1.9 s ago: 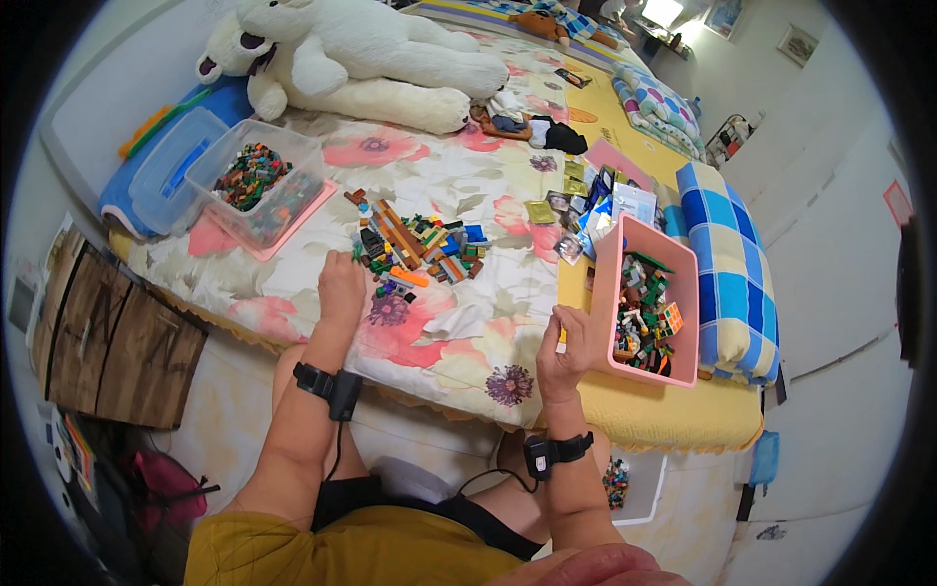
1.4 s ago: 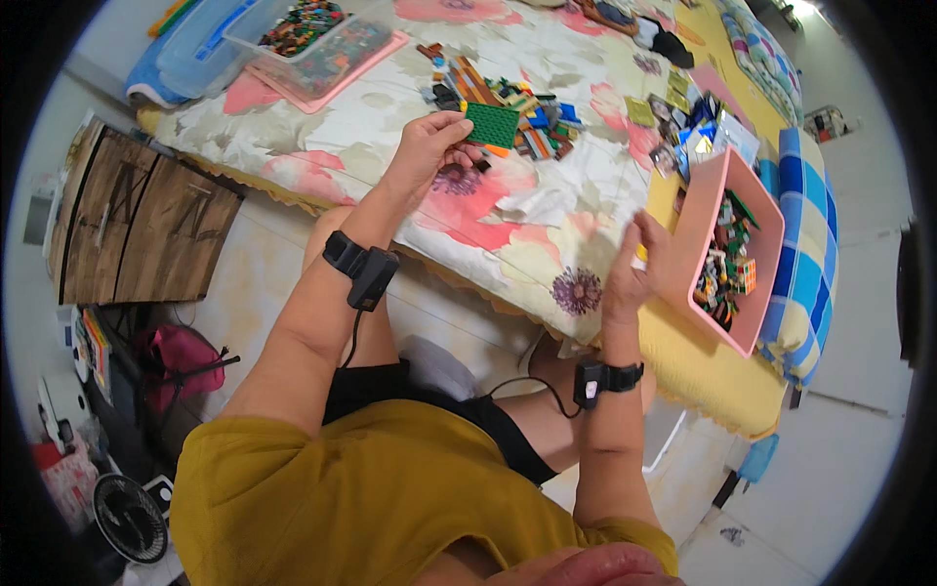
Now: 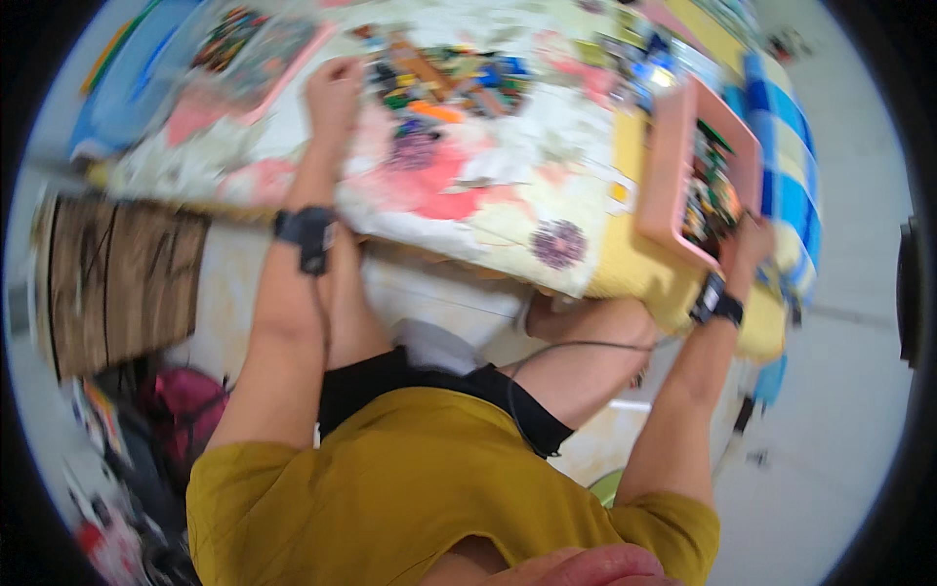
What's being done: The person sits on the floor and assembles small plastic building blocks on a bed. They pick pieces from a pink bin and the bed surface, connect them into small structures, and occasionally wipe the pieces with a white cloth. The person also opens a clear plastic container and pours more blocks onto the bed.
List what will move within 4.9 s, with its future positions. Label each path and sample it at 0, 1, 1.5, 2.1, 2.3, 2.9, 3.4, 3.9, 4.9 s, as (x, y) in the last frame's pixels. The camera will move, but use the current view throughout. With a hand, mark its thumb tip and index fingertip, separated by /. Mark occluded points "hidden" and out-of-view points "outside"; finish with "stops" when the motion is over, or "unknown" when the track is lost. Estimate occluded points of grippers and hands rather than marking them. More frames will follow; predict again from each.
left hand: (356, 64)/(356, 65) (374, 109)/(367, 106) (460, 146)/(456, 150) (428, 114)/(434, 121) (372, 74)/(375, 87) (376, 87)/(372, 67) (381, 66)/(383, 63) (513, 185)/(521, 178) (495, 161)/(507, 163)
right hand: (745, 211)/(743, 208) (571, 173)/(571, 156) (526, 187)/(535, 158) (680, 170)/(686, 163) (731, 193)/(736, 186) (691, 176)/(698, 164) (591, 175)/(589, 159) (503, 196)/(505, 172) (570, 158)/(579, 149)

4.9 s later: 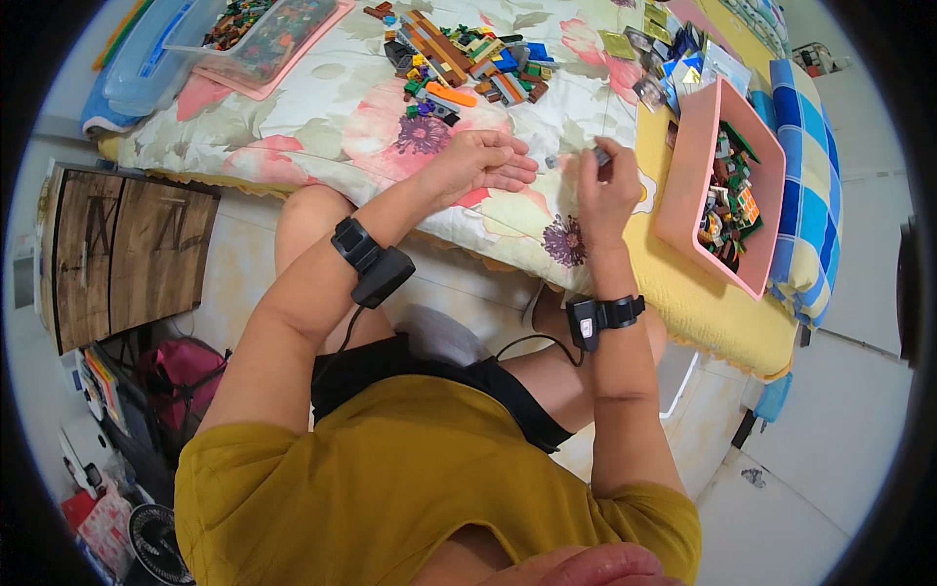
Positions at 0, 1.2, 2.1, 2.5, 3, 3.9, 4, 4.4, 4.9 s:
orange brick separator: (451, 95) (461, 98) (441, 70) (510, 139) (773, 202) hidden hidden hidden hidden
long brown block assembly: (438, 47) (438, 47) (438, 47) (438, 47) (438, 47) (438, 47) (438, 47) (429, 42) (449, 25)
small dark gray brick: (600, 155) (751, 202) hidden hidden hidden hidden hidden hidden hidden
left hand: (511, 149)/(523, 152) (443, 91)/(448, 87) (432, 60)/(441, 59) (496, 127)/(500, 125) (479, 111)/(488, 111) (424, 75)/(419, 51) (416, 73)/(416, 52) (403, 58)/(407, 50) (401, 49)/(404, 44)
right hand: (589, 152)/(600, 143) (745, 203)/(752, 200) (652, 173)/(659, 161) (512, 175)/(525, 154) (770, 221)/(774, 220) (655, 168)/(665, 156) (564, 151)/(570, 139) (447, 85)/(464, 70) (490, 32)/(482, 49)

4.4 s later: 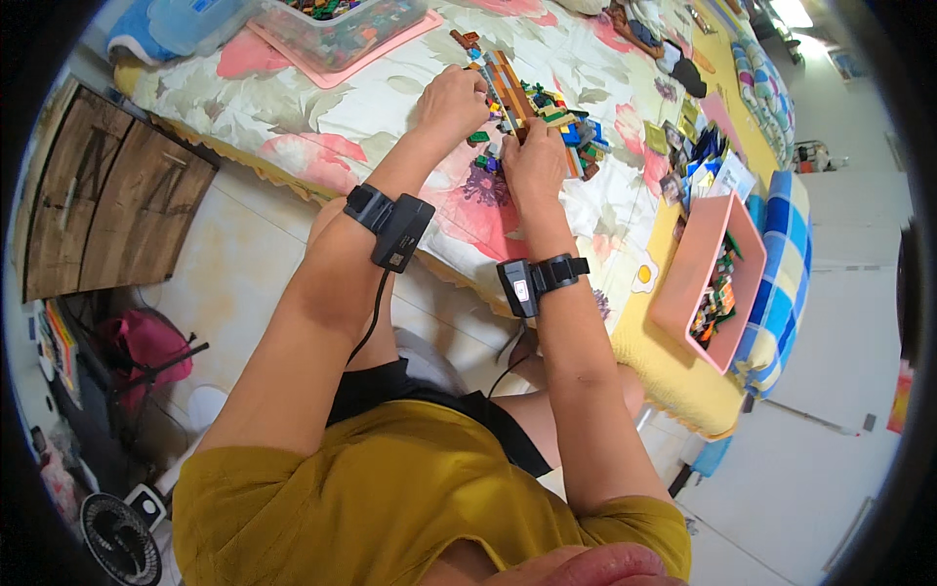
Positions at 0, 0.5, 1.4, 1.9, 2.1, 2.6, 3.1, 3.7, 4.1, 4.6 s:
long brown block assembly: (508, 91) (530, 80) (745, 302) (741, 285) (742, 276) (741, 280) stops
left hand: (477, 97)/(481, 89) (477, 86)/(479, 81) (461, 84)/(458, 76) (457, 82)/(452, 75) (460, 82)/(460, 69) (500, 120)/(504, 110) (468, 94)/(471, 89) (511, 130)/(507, 122) (519, 110)/(525, 93) (565, 147)/(579, 138)
right hand: (507, 136)/(526, 126) (561, 99)/(545, 110) (747, 331)/(739, 329) (751, 299)/(749, 310) (751, 290)/(753, 305) (709, 233)/(722, 221) (527, 141)/(535, 137) (673, 190)/(682, 180) (734, 311)/(740, 311) (611, 229)/(630, 209)

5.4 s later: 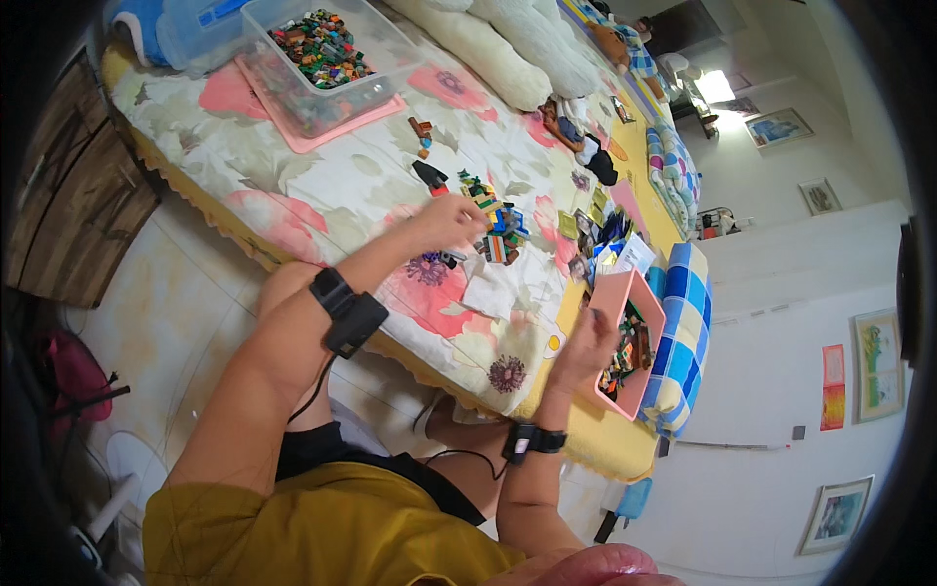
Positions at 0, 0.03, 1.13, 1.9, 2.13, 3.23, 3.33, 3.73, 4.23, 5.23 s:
gray block piece: (455, 255) (455, 255) (455, 255) (480, 249) (605, 289) hidden hidden hidden hidden hidden
small green brick: hidden hidden (423, 230) (423, 230) (423, 230) (423, 230) hidden hidden hidden (451, 196)
left hand: (482, 231)/(485, 226) (466, 218)/(469, 212) (442, 183)/(438, 178) (454, 171)/(453, 170) (455, 175)/(457, 172) (488, 295)/(498, 288) (482, 259)/(490, 252) (432, 224)/(421, 210) (426, 220)/(427, 212) (446, 191)/(456, 183)
right hand: (586, 315)/(595, 314) (599, 323)/(608, 321) (468, 287)/(473, 268) (489, 263)/(492, 252) (592, 302)/(600, 295) (535, 318)/(539, 308) (577, 331)/(584, 325) (626, 368)/(634, 366) (511, 306)/(516, 291) (467, 270)/(467, 258)

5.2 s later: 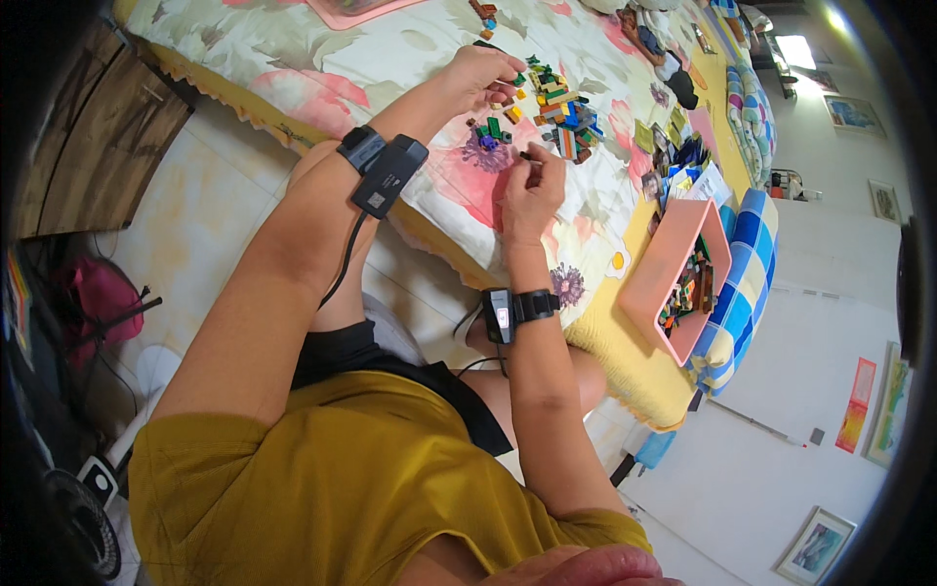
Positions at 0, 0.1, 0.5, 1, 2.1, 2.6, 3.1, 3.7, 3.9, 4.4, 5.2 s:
small green brick: (518, 79) (520, 79) (521, 78) (562, 177) hidden hidden hidden hidden hidden hidden hidden
small black brick: (527, 155) (568, 165) hidden hidden hidden hidden hidden hidden hidden hidden hidden
small brown brick: hidden hidden (502, 100) (502, 100) (502, 100) (502, 100) (483, 87) (547, 189) (561, 214) hidden hidden
left hand: (512, 75)/(524, 68) (513, 75)/(525, 69) (515, 72)/(523, 66) (559, 165)/(565, 159) (501, 96)/(498, 83) (570, 211)/(595, 198) (479, 93)/(488, 82) (538, 187)/(563, 182) (549, 213)/(576, 210) (445, 99)/(453, 90) (546, 193)/(559, 186)
right hand: (531, 163)/(533, 150) (572, 174)/(575, 158) (711, 295)/(716, 288) (556, 205)/(575, 186) (695, 274)/(705, 271) (616, 205)/(572, 198) (704, 294)/(701, 293) (570, 216)/(590, 203) (563, 217)/(577, 203) (700, 301)/(699, 300) (578, 202)/(543, 193)

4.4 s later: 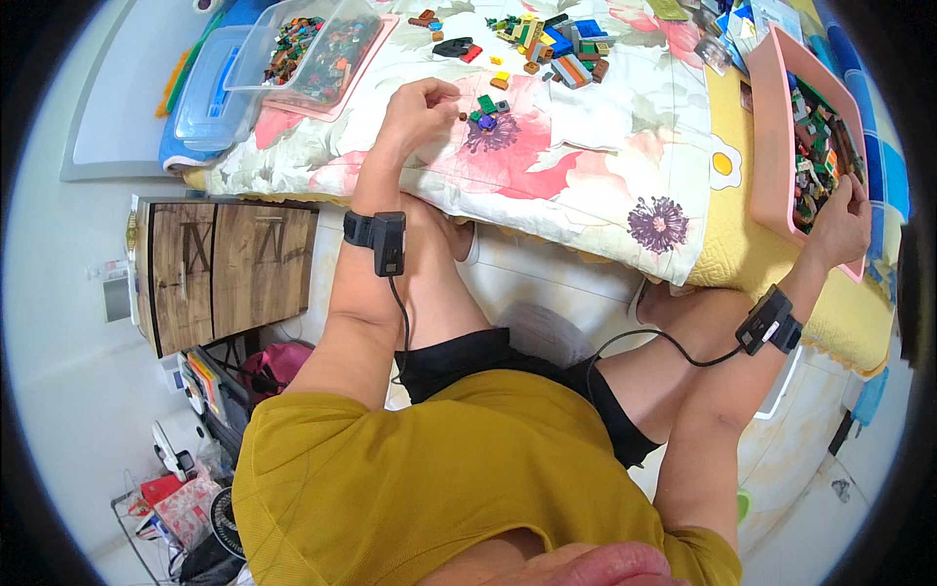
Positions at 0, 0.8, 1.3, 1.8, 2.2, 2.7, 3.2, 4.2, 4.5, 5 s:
purple and green block piece: (485, 123) (485, 123) (485, 123) (484, 125) (539, 113) (733, 98) (837, 170) hidden hidden hidden
green and black block cluster: (490, 105) (490, 105) (490, 105) (490, 105) (490, 105) (490, 105) (500, 106) (517, 107) (588, 164) (806, 126)
left hand: (451, 109)/(456, 96) (565, 135)/(565, 121) (475, 90)/(470, 78) (476, 132)/(476, 121) (540, 130)/(538, 117) (514, 92)/(506, 76) (513, 100)/(493, 93) (533, 113)/(521, 104) (590, 170)/(594, 154) (454, 49)/(455, 30)
right hand: (846, 174)/(847, 174) (606, 123)/(573, 136) (795, 120)/(758, 103) (820, 134)/(813, 128) (591, 152)/(596, 116) (727, 111)/(736, 96) (827, 159)/(838, 162) (590, 143)/(579, 138) (616, 124)/(572, 138) (800, 136)/(804, 118)

